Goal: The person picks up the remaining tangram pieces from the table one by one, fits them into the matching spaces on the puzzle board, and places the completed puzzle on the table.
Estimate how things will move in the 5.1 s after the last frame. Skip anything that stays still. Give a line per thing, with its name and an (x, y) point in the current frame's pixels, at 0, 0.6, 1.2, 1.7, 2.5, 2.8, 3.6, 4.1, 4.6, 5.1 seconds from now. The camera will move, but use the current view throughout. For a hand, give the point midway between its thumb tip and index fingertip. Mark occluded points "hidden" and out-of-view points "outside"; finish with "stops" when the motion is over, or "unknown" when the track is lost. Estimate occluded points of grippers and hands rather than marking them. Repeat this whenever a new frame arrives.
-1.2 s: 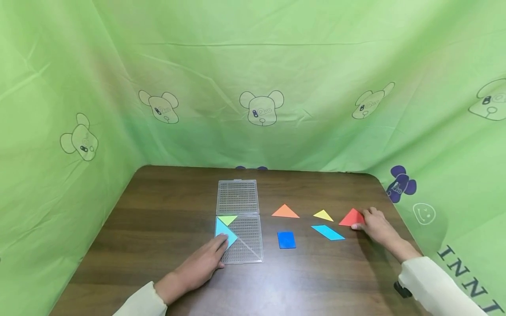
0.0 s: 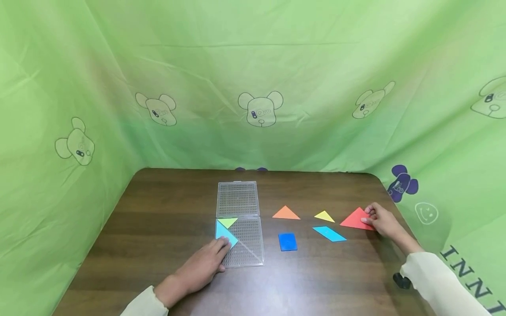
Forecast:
large red triangle: (358, 219) (365, 213) (346, 203) (335, 201) (318, 202) (313, 201) (298, 204) (288, 206) (276, 212) (260, 221)
right hand: (372, 218) (376, 213) (359, 204) (346, 201) (328, 202) (323, 201) (308, 203) (297, 205) (284, 210) (269, 219)

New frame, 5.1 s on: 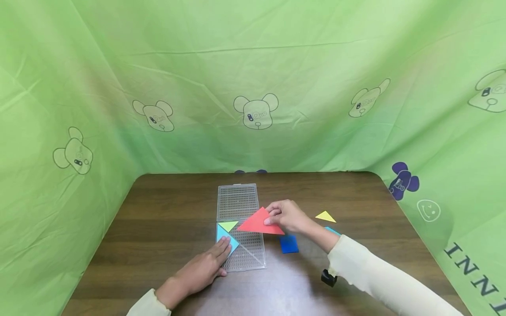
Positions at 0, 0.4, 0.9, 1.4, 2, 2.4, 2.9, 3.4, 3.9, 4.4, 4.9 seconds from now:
large red triangle: (260, 223) (256, 232) (250, 246) (245, 253) (242, 257) stops
right hand: (268, 221) (262, 230) (256, 243) (252, 252) (246, 256) stops

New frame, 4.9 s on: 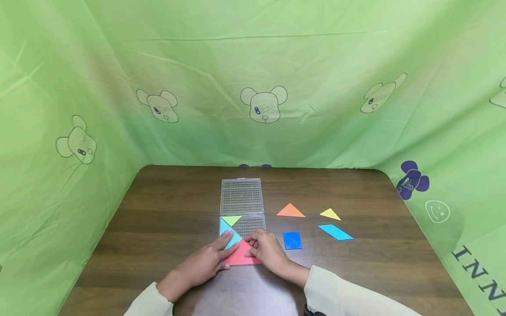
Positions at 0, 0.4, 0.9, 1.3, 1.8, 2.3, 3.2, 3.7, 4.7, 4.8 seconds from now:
light blue parallelogram: (335, 232) (335, 232) (335, 232) (335, 232) (335, 232) (331, 230) (333, 231) (328, 223) (320, 210) (319, 209)
right hand: (249, 250) (249, 250) (277, 233) (322, 227) (335, 230) (336, 234) (340, 229) (332, 221) (324, 206) (322, 204)

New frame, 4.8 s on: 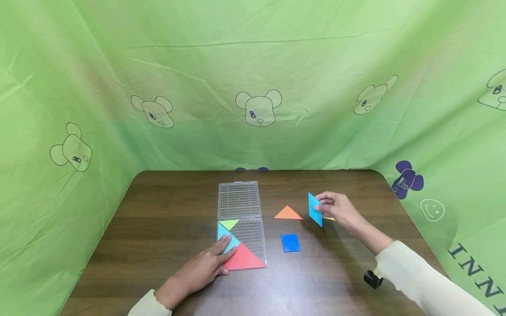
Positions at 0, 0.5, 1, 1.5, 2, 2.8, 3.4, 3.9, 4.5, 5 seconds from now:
light blue parallelogram: (315, 210) (310, 207) (303, 205) (294, 204) (285, 204) (269, 210) (264, 220) (258, 228) (259, 242) (259, 244)
right hand: (319, 205) (314, 201) (307, 200) (298, 199) (289, 198) (273, 204) (266, 213) (259, 221) (258, 234) (258, 238)

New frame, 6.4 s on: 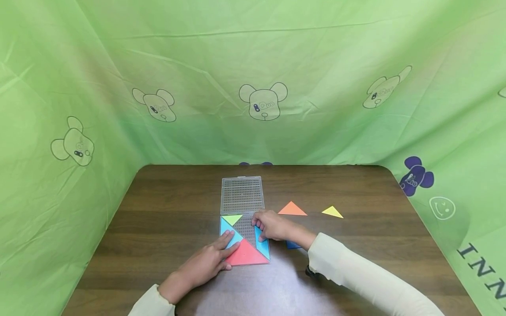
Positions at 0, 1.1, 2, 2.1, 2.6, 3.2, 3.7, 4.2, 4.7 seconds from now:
dark blue square: (293, 245) (293, 245) (293, 240) (293, 240) (294, 240) (297, 235) (299, 216) (299, 203) (291, 199)
right hand: (261, 235) (274, 224) (297, 242) (296, 242) (298, 241) (302, 232) (306, 212) (308, 200) (300, 196)

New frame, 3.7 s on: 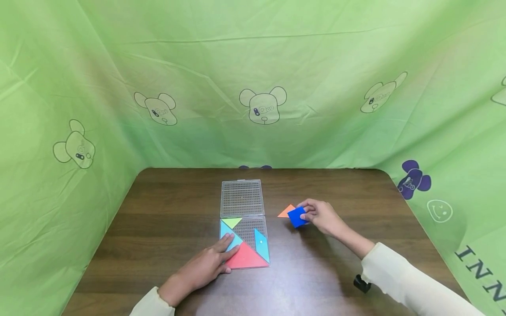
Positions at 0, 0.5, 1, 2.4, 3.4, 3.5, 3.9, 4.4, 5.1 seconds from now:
dark blue square: (298, 218) (298, 205) (290, 201) (267, 201) (251, 210) (249, 212) (245, 221) (244, 228) (243, 228)
right hand: (306, 214) (307, 203) (299, 199) (275, 198) (257, 208) (256, 209) (251, 217) (248, 224) (248, 224)

